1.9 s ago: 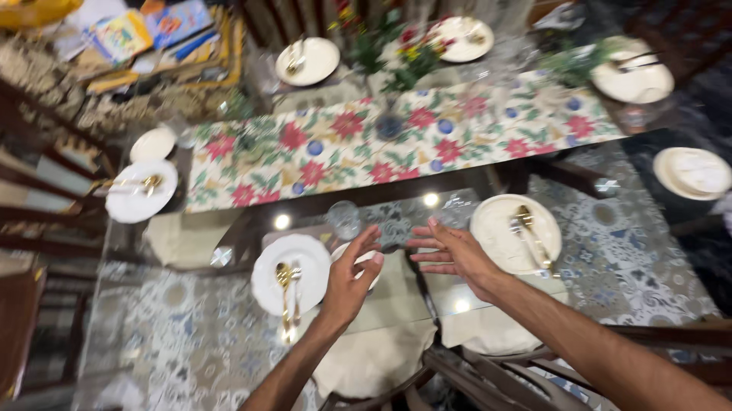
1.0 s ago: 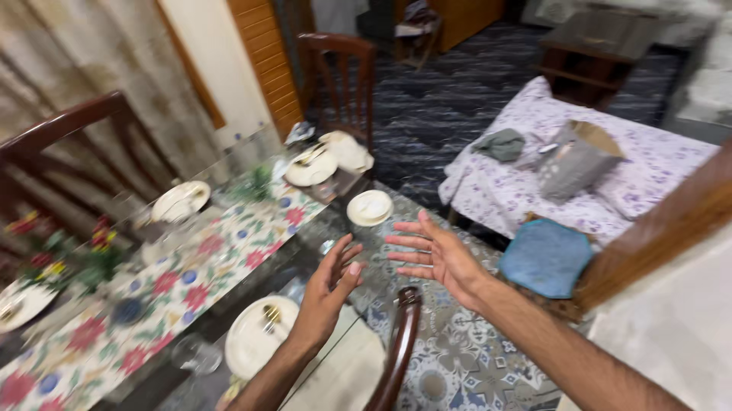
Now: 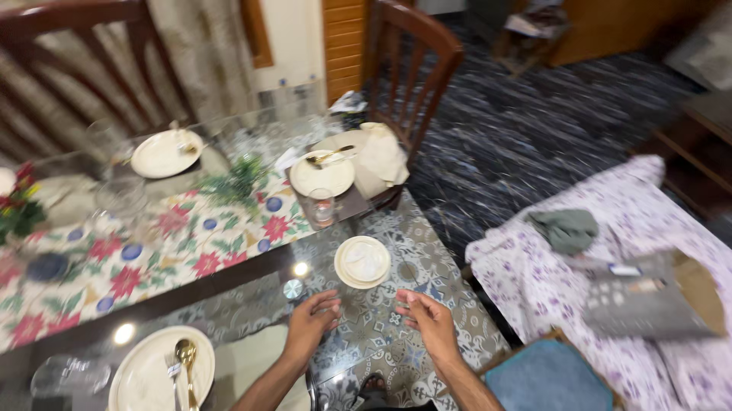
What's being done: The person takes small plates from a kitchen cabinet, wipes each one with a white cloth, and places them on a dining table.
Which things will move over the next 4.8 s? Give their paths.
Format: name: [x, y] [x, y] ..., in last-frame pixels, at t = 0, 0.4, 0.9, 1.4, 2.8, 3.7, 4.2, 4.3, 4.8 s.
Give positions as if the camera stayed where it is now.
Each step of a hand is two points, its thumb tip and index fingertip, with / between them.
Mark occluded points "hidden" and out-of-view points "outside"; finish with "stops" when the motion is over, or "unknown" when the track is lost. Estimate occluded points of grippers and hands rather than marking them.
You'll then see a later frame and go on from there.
small cream plate: [364, 260] [364, 260] [362, 257] [365, 258] [333, 237] [342, 238] stops
small white cloth: [364, 261] [364, 261] [361, 257] [366, 252] [358, 241] [340, 218] [334, 205] [351, 214] [374, 226]
left hand: [334, 310]/[334, 294] [343, 283]/[337, 273] [358, 266]/[345, 268] [360, 268]/[351, 271] [333, 258]/[318, 252] [344, 254]/[326, 245] [346, 262]/[329, 256] [347, 261]/[331, 255] [345, 251]/[327, 247]
right hand: [414, 297]/[400, 294] [384, 269]/[377, 254] [383, 261]/[364, 249] [382, 243]/[374, 239] [402, 246]/[373, 243] [376, 232]/[345, 214] [376, 216]/[350, 193] [375, 214]/[360, 199] [377, 225]/[369, 223]

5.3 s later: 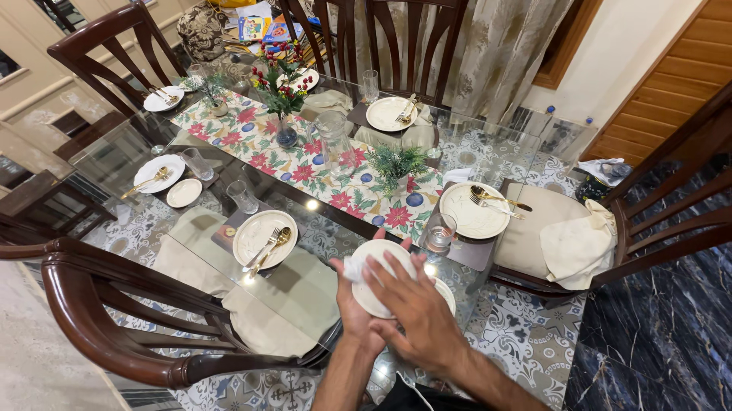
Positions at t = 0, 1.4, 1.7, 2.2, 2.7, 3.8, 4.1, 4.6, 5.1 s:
small cream plate: [381, 277] [406, 310] [373, 334] [370, 334] [453, 316] outside outside outside outside
small white cloth: [356, 267] [440, 290] [424, 336] [415, 342] hidden hidden hidden hidden hidden
left hand: [329, 260]/[380, 231] [352, 307]/[386, 271] [327, 327]/[358, 302] [350, 305]/[361, 299] [440, 284]/[438, 277] outside outside outside outside
right hand: [370, 323]/[367, 270] [451, 305]/[434, 293] [429, 330]/[419, 326] [422, 322]/[422, 321] [480, 316]/[457, 319] outside outside outside outside

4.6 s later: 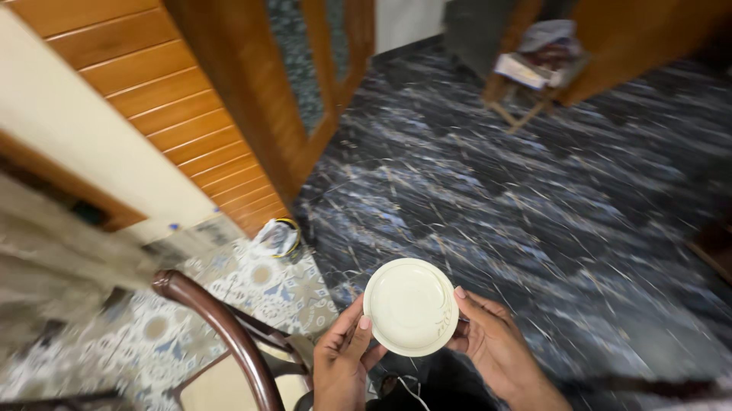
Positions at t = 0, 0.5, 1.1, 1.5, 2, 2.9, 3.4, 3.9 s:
small cream plate: [411, 306] [350, 188] [230, 165] [102, 206] outside outside outside outside
left hand: [367, 317]/[366, 295] [320, 200]/[316, 193] [205, 182]/[202, 185] [63, 227]/[64, 234] outside outside outside outside
right hand: [463, 293]/[441, 296] [386, 168]/[371, 174] [252, 135]/[240, 149] [130, 170]/[124, 188] outside outside outside outside

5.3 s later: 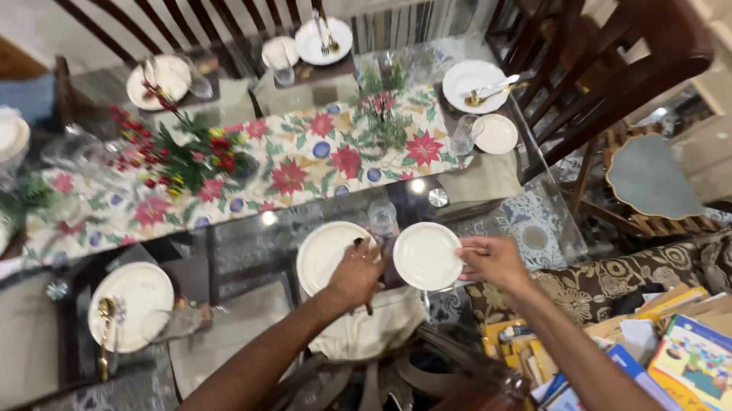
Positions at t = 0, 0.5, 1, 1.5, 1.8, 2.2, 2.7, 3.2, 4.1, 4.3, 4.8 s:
small cream plate: [428, 256] [411, 257] [396, 262] [394, 261] [394, 261] [394, 261] hidden hidden hidden hidden hidden
left hand: [380, 291]/[385, 253] [380, 287]/[381, 243] [375, 292]/[369, 246] [387, 280]/[367, 235] [328, 241]/[335, 224] outside/[118, 404] unknown
right hand: [461, 254]/[460, 246] [435, 254]/[431, 250] [418, 257]/[418, 254] [433, 237]/[430, 239] [424, 215]/[405, 216] [292, 272]/[256, 284] outside unknown

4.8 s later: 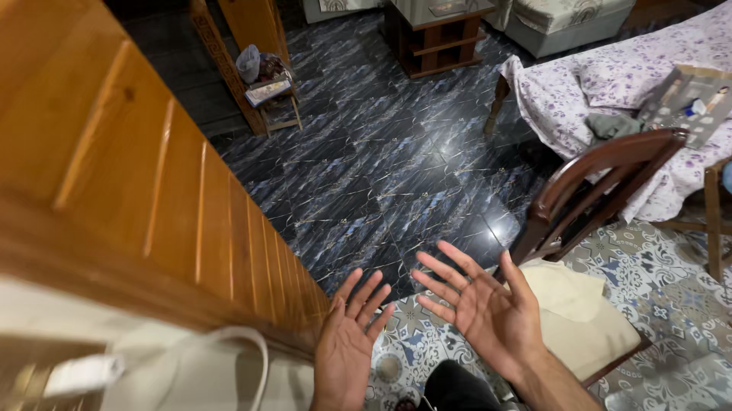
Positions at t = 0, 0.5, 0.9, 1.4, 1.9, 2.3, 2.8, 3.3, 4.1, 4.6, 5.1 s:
left hand: [337, 300]/[360, 272] [331, 160]/[345, 148] [351, 86]/[359, 78] [380, 14]/[392, 12] outside outside outside outside outside outside outside
right hand: [506, 247]/[437, 242] [443, 82]/[400, 112] [438, 22]/[401, 55] outside outside outside outside outside outside outside outside

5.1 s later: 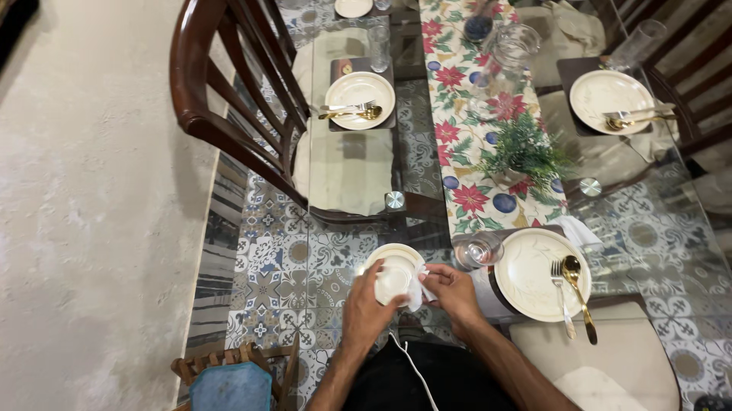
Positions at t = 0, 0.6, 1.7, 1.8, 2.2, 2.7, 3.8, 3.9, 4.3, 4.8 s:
small cream plate: [395, 274] [397, 275] [310, 319] [286, 328] [250, 329] [282, 300] [362, 260] [355, 256] [361, 262] [360, 264]
small white cloth: [419, 289] [434, 293] [430, 291] [421, 296] [405, 307] [400, 303] [338, 248] [330, 274] [369, 248] [385, 276]
left hand: [406, 301]/[381, 260] [379, 278]/[368, 262] [283, 322]/[273, 315] [258, 338]/[245, 334] [241, 355]/[229, 354] [258, 329]/[240, 319] [337, 288]/[326, 257] [326, 287]/[315, 257] [335, 288]/[325, 260] [330, 291]/[319, 263]
right hand: [422, 277]/[420, 270] [440, 284]/[438, 277] [437, 284]/[435, 275] [424, 285]/[421, 279] [403, 299]/[400, 292] [401, 297]/[399, 284] [361, 325]/[341, 262] [363, 350]/[327, 284] [373, 323]/[366, 258] [400, 296]/[375, 290]

